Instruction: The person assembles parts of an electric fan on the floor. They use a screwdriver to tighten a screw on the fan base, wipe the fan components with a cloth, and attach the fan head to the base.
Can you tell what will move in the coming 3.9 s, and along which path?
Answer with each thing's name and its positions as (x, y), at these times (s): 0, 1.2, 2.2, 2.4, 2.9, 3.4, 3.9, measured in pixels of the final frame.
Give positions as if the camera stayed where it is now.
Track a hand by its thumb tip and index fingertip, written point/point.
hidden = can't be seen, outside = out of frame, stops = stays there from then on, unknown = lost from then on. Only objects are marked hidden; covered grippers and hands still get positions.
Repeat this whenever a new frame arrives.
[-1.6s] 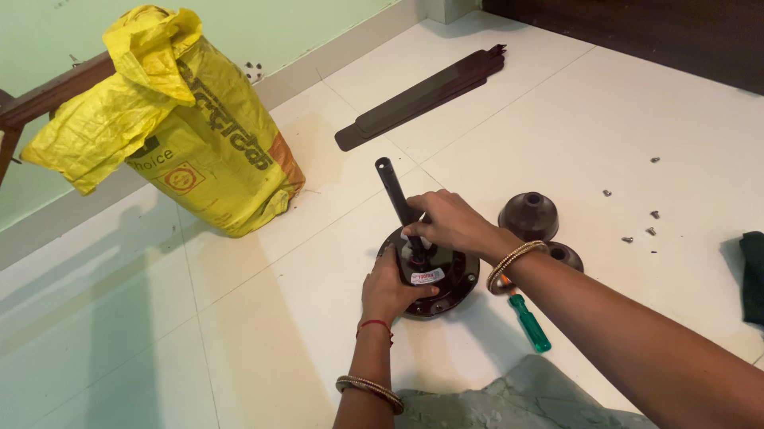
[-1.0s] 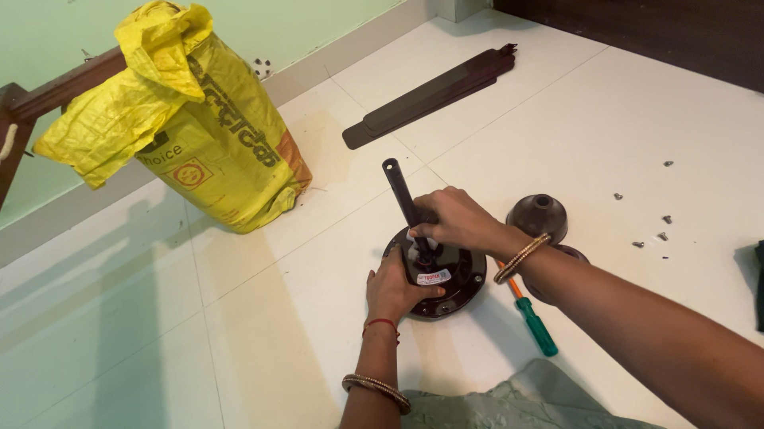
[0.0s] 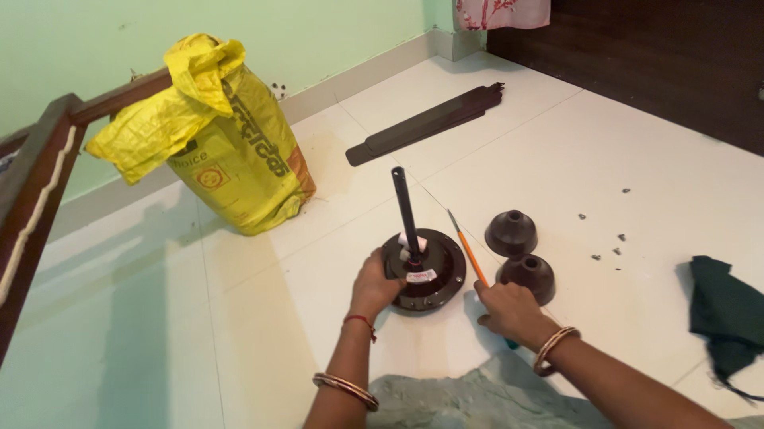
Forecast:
orange screwdriver with green handle: (480, 275) (545, 284) (545, 290) (546, 289) (541, 289) (537, 286) (545, 286)
left hand: (408, 281)/(387, 250) (380, 196)/(378, 166) (374, 197)/(370, 172) (374, 197)/(369, 170) (372, 194)/(376, 193) stops
right hand: (483, 323)/(483, 291) (567, 295)/(558, 276) (567, 301)/(556, 280) (568, 299)/(559, 280) (560, 302)/(562, 280) (560, 276)/(587, 296) (570, 295)/(583, 283)

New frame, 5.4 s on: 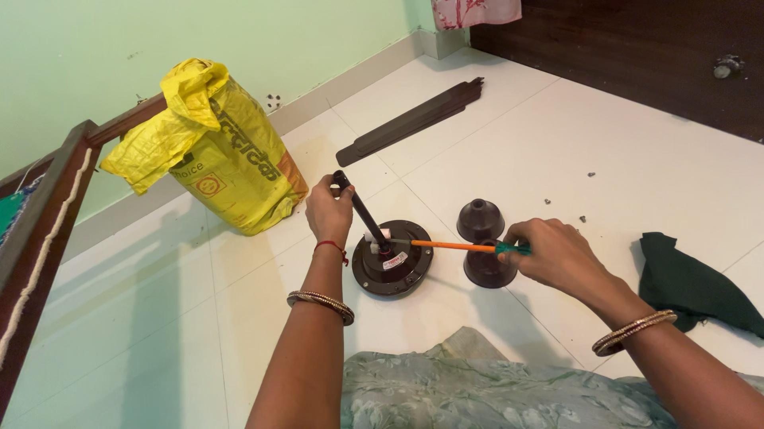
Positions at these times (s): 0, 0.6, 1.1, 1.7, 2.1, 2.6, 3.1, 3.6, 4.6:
orange screwdriver with green handle: (468, 247) (466, 253) (467, 255) (467, 256) (467, 258) (469, 256) (470, 261) (470, 265) (544, 224)
right hand: (504, 260)/(512, 250) (502, 259)/(510, 254) (500, 274)/(513, 264) (498, 277)/(504, 257) (496, 268)/(521, 281) (501, 271)/(520, 267) (497, 285)/(506, 260) (492, 269)/(514, 287) (555, 245)/(572, 244)

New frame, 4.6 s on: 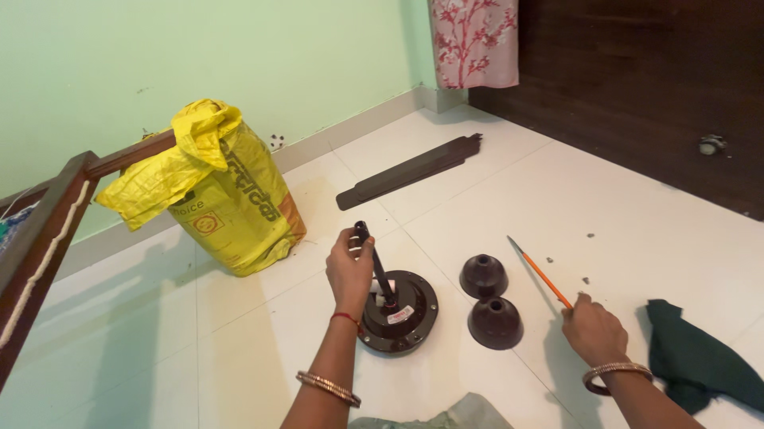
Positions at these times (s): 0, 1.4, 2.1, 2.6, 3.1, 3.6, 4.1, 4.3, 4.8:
orange screwdriver with green handle: (555, 291) (540, 283) stops
left hand: (371, 238)/(360, 232) (402, 309)/(381, 278) (397, 314)/(390, 276) (397, 313)/(391, 278) (395, 316)/(386, 276) (393, 284)/(390, 280) stops
right hand: (564, 312)/(580, 312) (404, 281)/(398, 266) (405, 292)/(397, 271) (404, 300)/(409, 273) (405, 307)/(405, 263) (402, 304)/(408, 278) (397, 305)/(414, 293) (396, 312)/(408, 285) (406, 315)/(412, 280)

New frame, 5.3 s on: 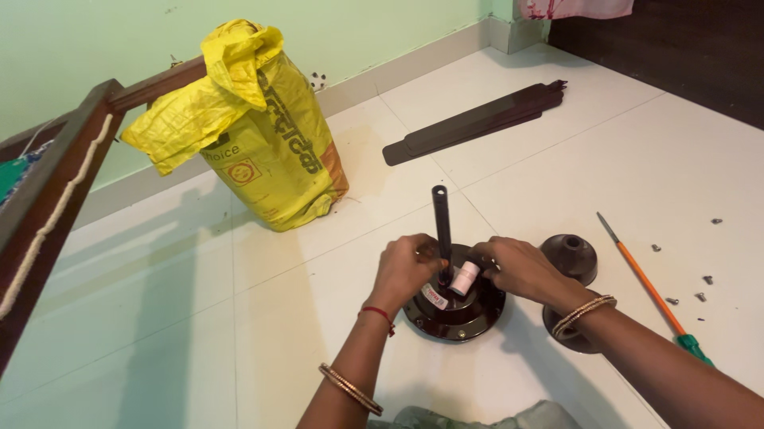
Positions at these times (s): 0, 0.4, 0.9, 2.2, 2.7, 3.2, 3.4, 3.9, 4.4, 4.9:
dark brown fan canopy cup: (573, 324) (573, 324) (573, 324) (577, 315) (717, 290) (720, 283) (662, 266) (664, 257) (685, 264) (656, 257)
dark green cloth: hidden hidden outside outside outside outside outside (730, 295) outside (740, 338)
left hand: (444, 264)/(438, 250) (446, 261)/(442, 261) (430, 276)/(418, 270) (606, 339)/(560, 268) (692, 255)/(701, 261) (654, 246)/(721, 256) (612, 243)/(636, 243) (626, 217)/(652, 229) (686, 207)/(662, 232) (651, 210)/(616, 216)
right hand: (489, 275)/(475, 252) (486, 274)/(467, 257) (532, 264)/(521, 245) (640, 319)/(642, 302) outside outside outside (680, 319)/(651, 288) (715, 291)/(698, 254) (672, 319)/(642, 289)

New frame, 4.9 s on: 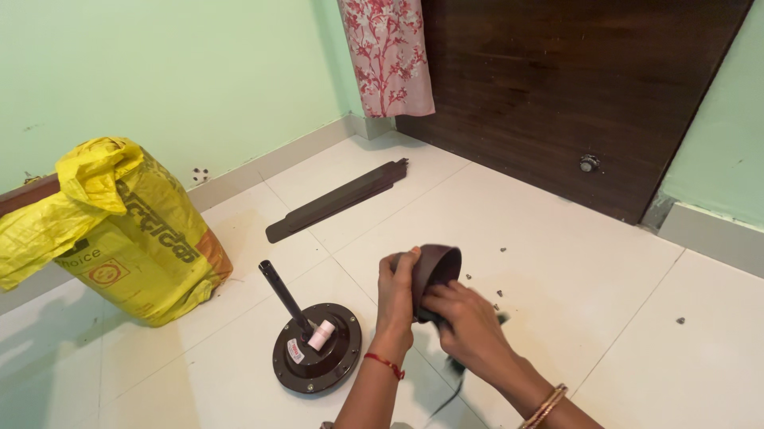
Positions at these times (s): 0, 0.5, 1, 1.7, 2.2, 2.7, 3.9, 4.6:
dark brown fan canopy cup: (432, 280) (433, 289) (424, 302) (421, 317) (409, 329) (420, 283) (435, 291) (413, 295)
dark green cloth: (454, 322) (446, 323) (482, 331) (448, 322) (429, 314) (451, 289) (474, 323) (468, 319)
left hand: (412, 250)/(409, 256) (414, 259)/(413, 272) (404, 265)/(391, 278) (398, 270)/(408, 299) (386, 280)/(401, 288) (383, 288)/(403, 271) (397, 268)/(411, 271) (387, 266)/(406, 282)
right hand: (444, 321)/(422, 304) (447, 324)/(428, 307) (441, 320)/(440, 310) (427, 291)/(423, 281) (426, 305)/(409, 305) (451, 297)/(456, 268) (467, 259)/(447, 265) (455, 348)/(403, 332)

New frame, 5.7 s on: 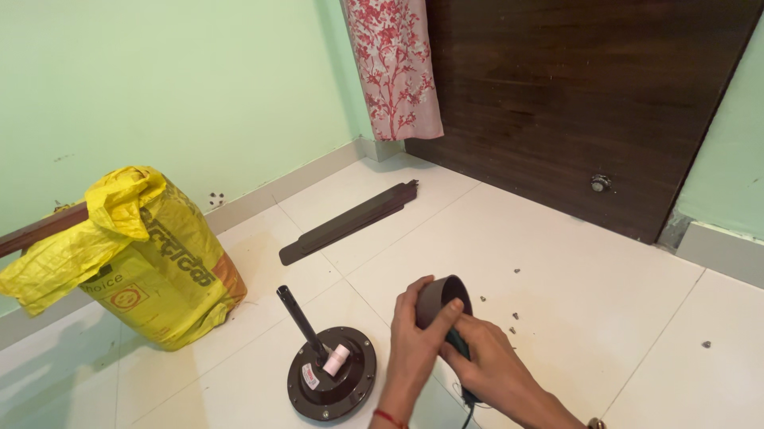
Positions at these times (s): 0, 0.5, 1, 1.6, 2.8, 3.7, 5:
dark brown fan canopy cup: (443, 310) (423, 328) (432, 334) (414, 308) (451, 306) (477, 322) (443, 303)
dark green cloth: (460, 347) (472, 329) (493, 344) (510, 296) (511, 301) (512, 337) (525, 378)
left hand: (455, 301)/(432, 281) (410, 280)/(428, 304) (433, 302)/(435, 310) (371, 288)/(406, 283) (479, 307)/(447, 279) (486, 365)/(471, 289) (456, 293)/(434, 290)
right hand: (441, 349)/(445, 343) (458, 341)/(425, 330) (466, 373)/(429, 336) (526, 311)/(500, 279) (526, 304)/(504, 274) (496, 291)/(482, 296) (488, 336)/(476, 325)

